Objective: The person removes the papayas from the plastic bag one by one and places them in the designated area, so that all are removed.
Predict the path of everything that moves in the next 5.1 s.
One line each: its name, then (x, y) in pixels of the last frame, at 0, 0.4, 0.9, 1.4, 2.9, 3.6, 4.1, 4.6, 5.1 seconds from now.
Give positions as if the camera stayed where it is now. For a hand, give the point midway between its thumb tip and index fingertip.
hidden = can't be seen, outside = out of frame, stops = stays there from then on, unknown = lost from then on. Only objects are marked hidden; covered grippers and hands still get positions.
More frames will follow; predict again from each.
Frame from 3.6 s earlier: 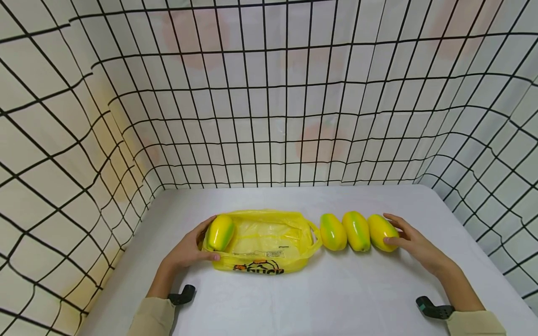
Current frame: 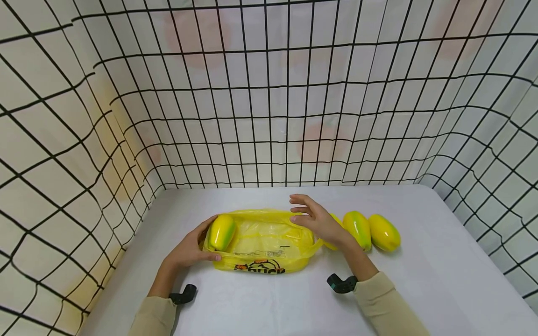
yellow-green papaya: (222, 231) (222, 231) (222, 231) (222, 231) (223, 231) (229, 229) (241, 227) (257, 225) (273, 223)
right hand: (293, 206) (278, 211) (256, 220) (243, 224) (229, 227) (234, 226) (245, 222) (261, 219) (278, 218)

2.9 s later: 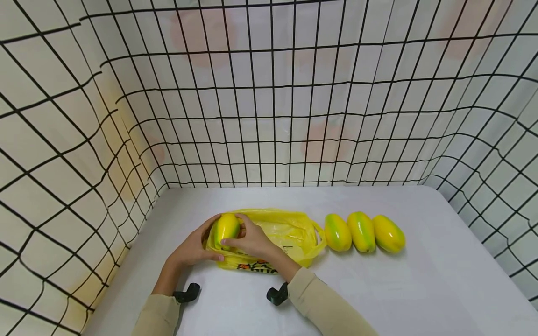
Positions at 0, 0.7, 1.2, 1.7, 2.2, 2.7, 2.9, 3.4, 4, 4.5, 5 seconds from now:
yellow-green papaya: (227, 231) (233, 229) (245, 227) (261, 225) (277, 223) (294, 220) (299, 219) (316, 219) (338, 218) (356, 219) (376, 220)
right hand: (233, 227) (238, 226) (249, 222) (265, 219) (282, 218) (299, 215) (305, 215) (322, 214) (345, 211) (363, 211) (383, 212)

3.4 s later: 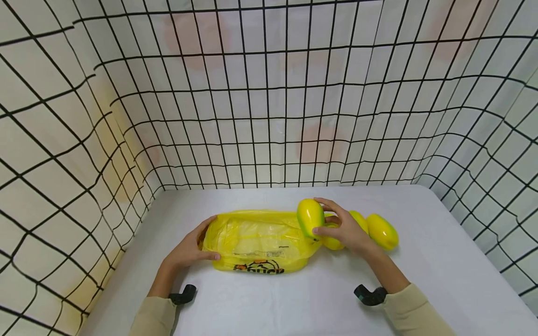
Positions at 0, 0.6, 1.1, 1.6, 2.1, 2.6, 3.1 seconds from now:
yellow-green papaya: (311, 218) (332, 217) (350, 217) (370, 218) (391, 219) (408, 221) (407, 227)
right hand: (317, 213) (339, 211) (357, 210) (376, 211) (398, 212) (415, 213) (414, 218)

